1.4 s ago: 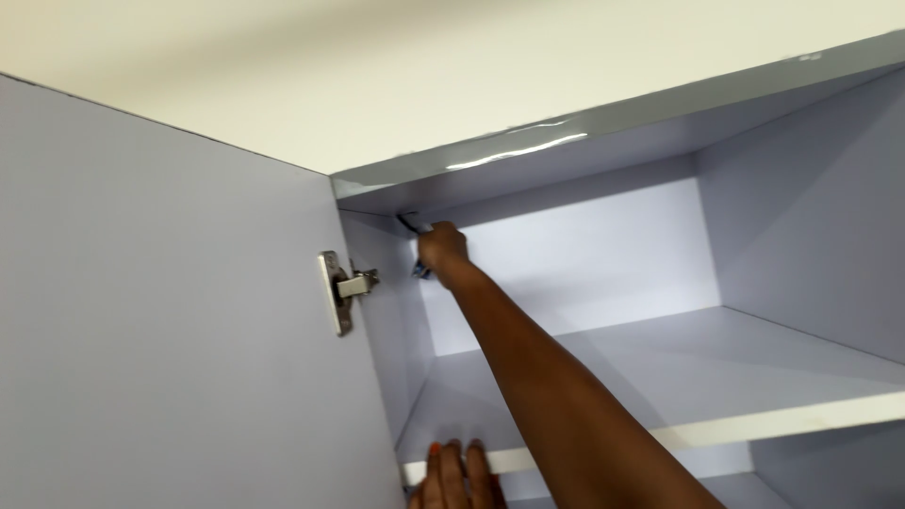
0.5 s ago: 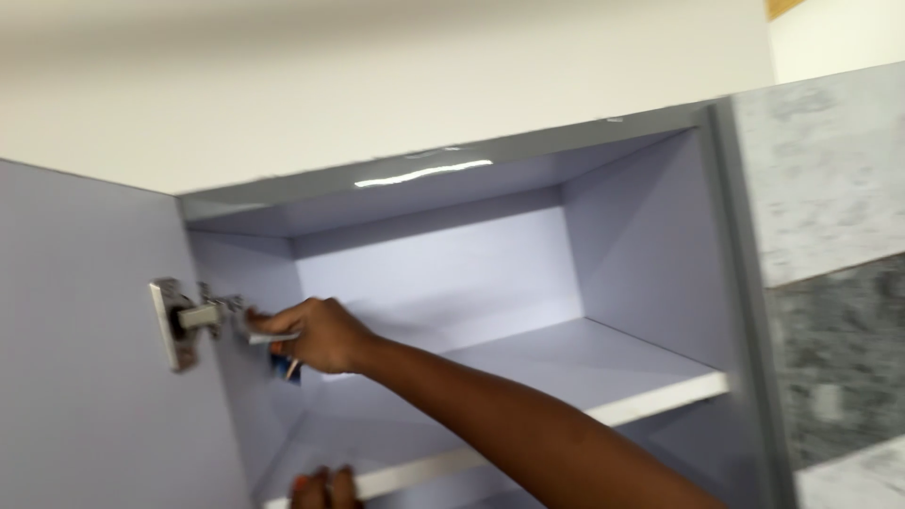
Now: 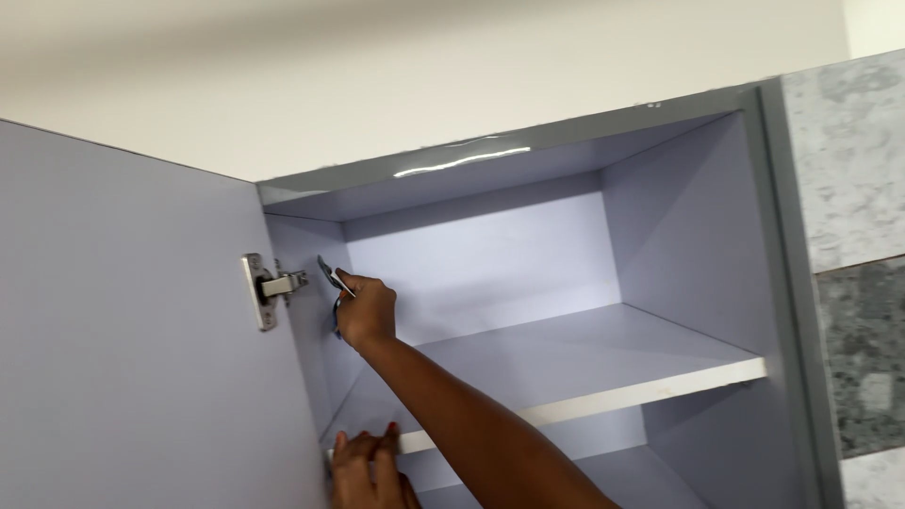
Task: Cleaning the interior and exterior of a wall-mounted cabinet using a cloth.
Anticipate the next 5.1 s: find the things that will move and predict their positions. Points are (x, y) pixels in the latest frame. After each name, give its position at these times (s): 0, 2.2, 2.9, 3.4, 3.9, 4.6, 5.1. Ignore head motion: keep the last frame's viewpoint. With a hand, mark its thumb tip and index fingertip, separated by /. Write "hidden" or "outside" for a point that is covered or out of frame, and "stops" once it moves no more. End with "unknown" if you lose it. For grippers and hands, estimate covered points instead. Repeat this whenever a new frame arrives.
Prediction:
folded white and blue wiping cloth: (338, 293) (449, 225) (576, 199) (581, 260) (575, 289) (444, 338) (437, 344)
right hand: (348, 295)/(338, 271) (457, 229)/(432, 222) (577, 221)/(564, 188) (604, 274)/(597, 242) (586, 298)/(585, 277) (461, 330)/(461, 331) (454, 335)/(442, 337)

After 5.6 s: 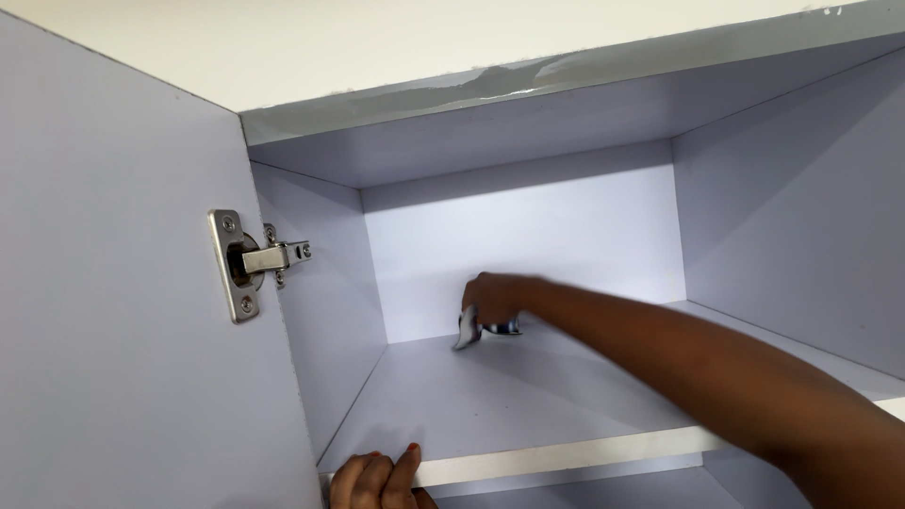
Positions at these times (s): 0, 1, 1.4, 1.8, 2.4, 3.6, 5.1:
folded white and blue wiping cloth: (478, 327) (475, 402) (487, 373) (606, 449) (616, 406) (651, 311) (674, 331)
left hand: (395, 478)/(410, 453) outside/(398, 468) (383, 505)/(392, 464) (381, 503)/(392, 476) (377, 504)/(392, 478) (418, 469)/(399, 454) (414, 469)/(393, 472)
right hand: (486, 318)/(472, 321) (508, 381)/(472, 403) (517, 365)/(475, 381) (638, 417)/(559, 446) (662, 386)/(600, 402) (671, 298)/(647, 300) (709, 316)/(666, 320)

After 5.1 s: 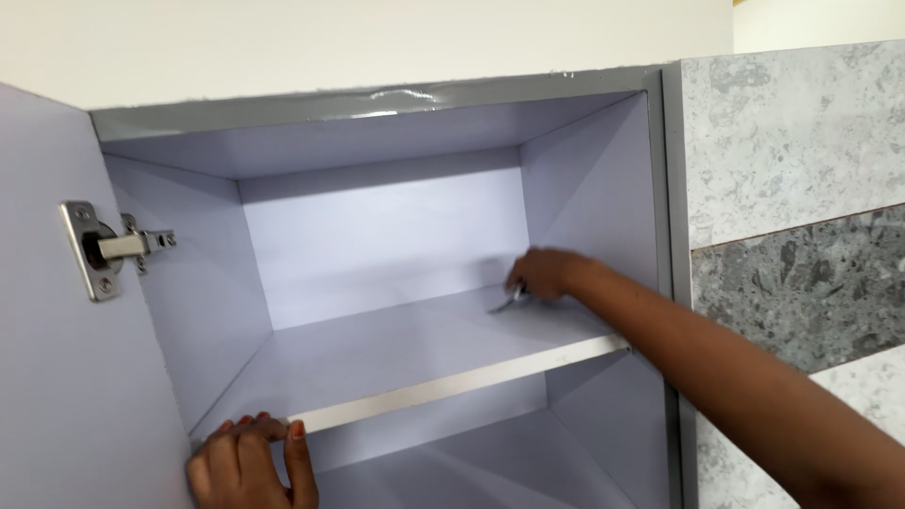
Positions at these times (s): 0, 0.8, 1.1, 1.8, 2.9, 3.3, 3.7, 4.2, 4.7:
folded white and blue wiping cloth: (512, 297) (529, 278) (530, 305) (429, 288) (427, 292) (391, 359) (392, 322) (323, 337) (408, 416)
left hand: (292, 425)/(273, 431) (297, 424)/(283, 431) (294, 425)/(279, 427) (294, 426)/(281, 431) (295, 423)/(283, 423) (298, 427)/(289, 429) (264, 444)/(278, 433) (275, 433)/(288, 430) (262, 445)/(274, 442)
right hand: (534, 284)/(508, 289) (549, 269)/(527, 273) (557, 295)/(538, 300) (451, 280)/(425, 283) (447, 286)/(420, 289) (425, 352)/(384, 359) (414, 319)/(392, 318) (303, 350)/(317, 331) (449, 433)/(387, 416)

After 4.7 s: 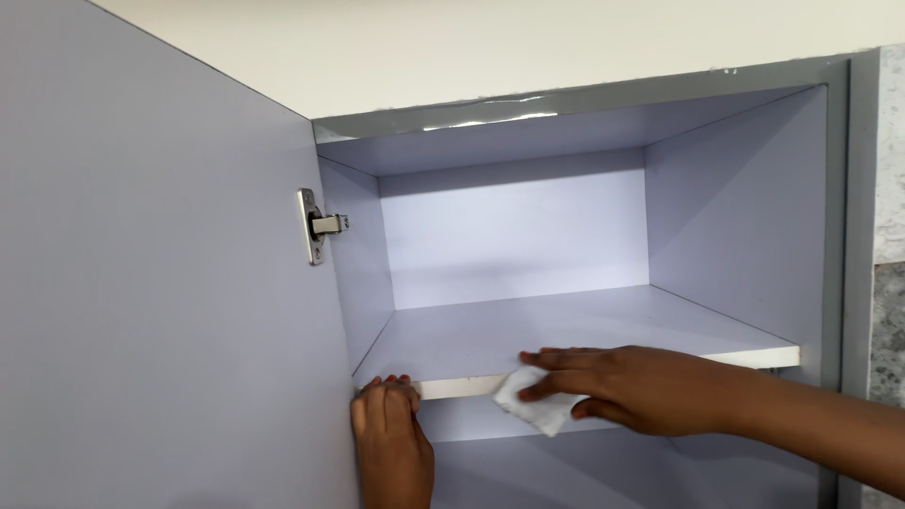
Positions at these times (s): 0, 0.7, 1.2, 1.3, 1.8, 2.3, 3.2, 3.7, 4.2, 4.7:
folded white and blue wiping cloth: (537, 400) (634, 408) (543, 295) (558, 287) (592, 288) (589, 203) (644, 250) (645, 303) (640, 301) (663, 299)
left hand: (403, 404)/(413, 403) (662, 436)/(586, 322) (534, 298)/(526, 284) (535, 286)/(535, 274) (569, 288)/(572, 281) (573, 219)/(573, 197) (616, 247)/(633, 240) (626, 301)/(628, 302) (624, 296)/(621, 292) (661, 295)/(663, 299)
right hand: (578, 423)/(517, 397) (625, 406)/(606, 358) (710, 207)/(721, 196) (710, 215)/(722, 204) (711, 215)/(724, 213) (699, 222)/(708, 216) (696, 219)/(709, 215) (698, 218)/(715, 215) (696, 211)/(712, 214) (697, 206)/(719, 210)

